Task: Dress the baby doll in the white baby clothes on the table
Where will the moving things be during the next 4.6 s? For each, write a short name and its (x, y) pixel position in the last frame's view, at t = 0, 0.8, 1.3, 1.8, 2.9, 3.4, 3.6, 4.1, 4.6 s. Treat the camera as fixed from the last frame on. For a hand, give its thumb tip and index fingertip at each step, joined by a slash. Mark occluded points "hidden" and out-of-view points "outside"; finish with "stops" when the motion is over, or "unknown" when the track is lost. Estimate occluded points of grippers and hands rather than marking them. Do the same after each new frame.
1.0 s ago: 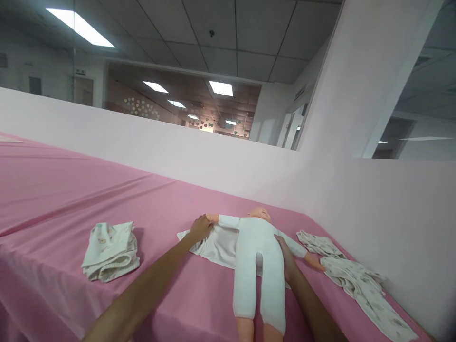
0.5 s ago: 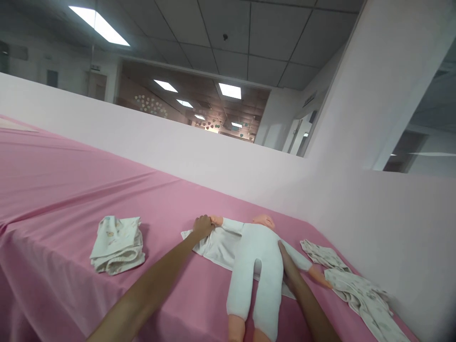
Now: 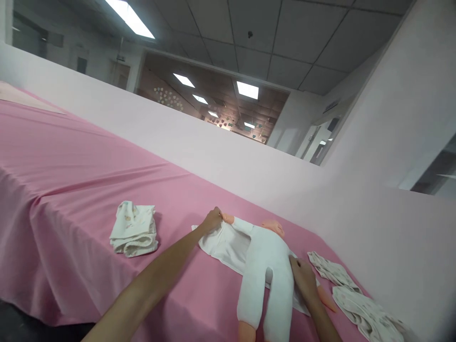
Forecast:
white patterned baby shirt: hidden hidden (228, 243) (234, 241) (230, 237) (240, 235) (241, 238) (243, 240) (245, 239)
right hand: (292, 253)/(289, 264) (237, 225)/(236, 219) (236, 225)/(237, 219) (250, 214)/(245, 212) (236, 228)/(237, 228) (258, 227)/(260, 229) unknown

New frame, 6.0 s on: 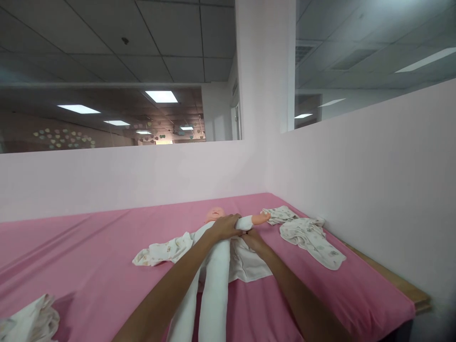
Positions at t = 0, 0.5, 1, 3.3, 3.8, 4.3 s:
white patterned baby shirt: (242, 260) (245, 258) (247, 255) (243, 257) (240, 253) (218, 246)

